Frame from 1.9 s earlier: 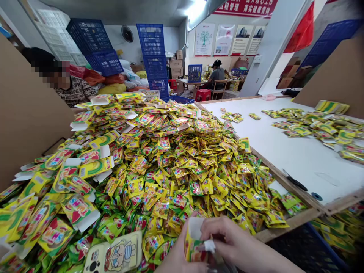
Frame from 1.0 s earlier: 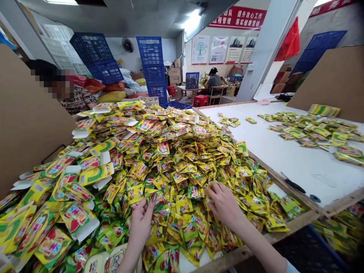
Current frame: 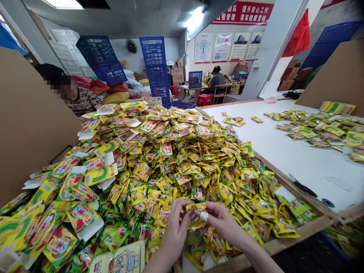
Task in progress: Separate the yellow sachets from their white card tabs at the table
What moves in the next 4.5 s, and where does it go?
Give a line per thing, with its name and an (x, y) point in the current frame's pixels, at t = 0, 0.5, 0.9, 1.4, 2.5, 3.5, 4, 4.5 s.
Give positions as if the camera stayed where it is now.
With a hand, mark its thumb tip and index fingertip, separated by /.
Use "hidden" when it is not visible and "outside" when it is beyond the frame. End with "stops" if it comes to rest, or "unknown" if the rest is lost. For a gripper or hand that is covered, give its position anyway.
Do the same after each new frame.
bunch of yellow sachets: (196, 215) (209, 213) (178, 214) (194, 206) hidden hidden hidden hidden
yellow snack carton: hidden hidden (170, 202) (173, 223) (188, 245) (267, 126) stops
bunch of green and yellow sachets: hidden hidden hidden hidden hidden hidden (179, 203) (185, 195)
left hand: (187, 208)/(190, 204) (162, 169)/(155, 160) (157, 219)/(154, 207) (177, 232)/(183, 226) outside/(195, 250) (172, 200)/(171, 200) (171, 199)/(175, 198) (179, 203)/(180, 199)
right hand: (199, 214)/(193, 212) (210, 212)/(206, 212) (180, 212)/(174, 211) (196, 208)/(192, 207) (206, 231)/(190, 239) (202, 193)/(198, 193) (189, 201)/(192, 201) (191, 200)/(195, 198)

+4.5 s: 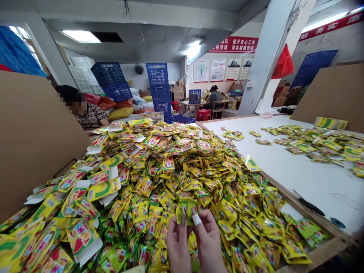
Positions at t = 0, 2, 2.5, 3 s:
right hand: (194, 216)/(198, 214) (209, 261)/(206, 265) unknown

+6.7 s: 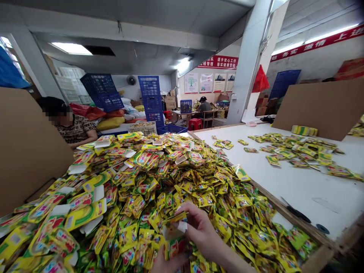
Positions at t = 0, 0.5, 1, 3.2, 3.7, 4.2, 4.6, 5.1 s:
bunch of yellow sachets: (175, 222) (183, 248) hidden hidden hidden hidden hidden hidden
yellow snack carton: (175, 244) (180, 263) (202, 271) (283, 171) stops
bunch of green sachets: hidden hidden hidden (204, 224) (188, 229) (185, 234) hidden hidden
yellow snack carton: hidden hidden hidden (177, 154) (176, 213) (164, 256) outside outside
left hand: (186, 249)/(183, 241) outside/(187, 259) outside/(197, 243) (180, 163)/(178, 156) (161, 227)/(165, 220) (178, 250)/(177, 244) outside/(190, 261) outside/(198, 239)
right hand: (180, 222)/(179, 216) (194, 253)/(185, 250) (214, 255)/(209, 266) (210, 224)/(206, 218) (189, 236)/(185, 228) (187, 243)/(182, 240) (197, 272)/outside (213, 262)/outside

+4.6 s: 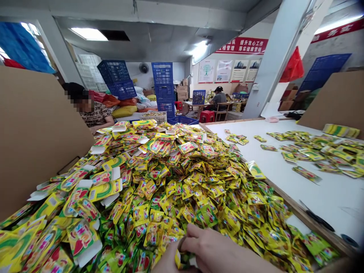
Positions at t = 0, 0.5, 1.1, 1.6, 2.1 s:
yellow snack carton: (183, 256) (204, 257) hidden hidden hidden
bunch of green and yellow sachets: hidden hidden (195, 219) (193, 218) (229, 220)
left hand: (198, 272)/(199, 245) outside/(207, 227) (185, 214)/(184, 212) (188, 215)/(192, 216) (200, 156)/(201, 150)
right hand: (208, 257)/(183, 257) (224, 252)/(220, 268) (213, 216)/(214, 212) (197, 220)/(202, 223) (225, 219)/(224, 217)

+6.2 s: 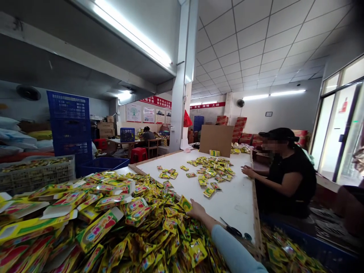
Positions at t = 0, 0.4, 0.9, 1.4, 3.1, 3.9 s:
yellow snack carton: (185, 204) (209, 202) (209, 202) (209, 201) hidden hidden
right hand: (188, 206)/(190, 201) (185, 199)/(185, 193) (187, 202)/(188, 200) (209, 202)/(210, 199) outside outside

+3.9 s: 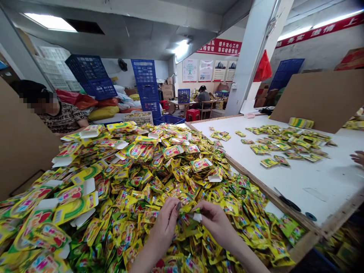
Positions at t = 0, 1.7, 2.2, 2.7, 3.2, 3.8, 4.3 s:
bunch of green and yellow sachets: (188, 210) hidden (172, 246) hidden hidden hidden hidden
yellow snack carton: hidden (154, 262) (167, 271) (180, 263) hidden hidden hidden
bunch of yellow sachets: hidden hidden hidden hidden hidden (194, 190) (186, 212)
left hand: (180, 208)/(185, 211) (156, 260)/(167, 247) outside/(180, 259) (193, 272)/(195, 249) (169, 207)/(174, 200) (157, 189)/(158, 191) (184, 216)/(185, 215)

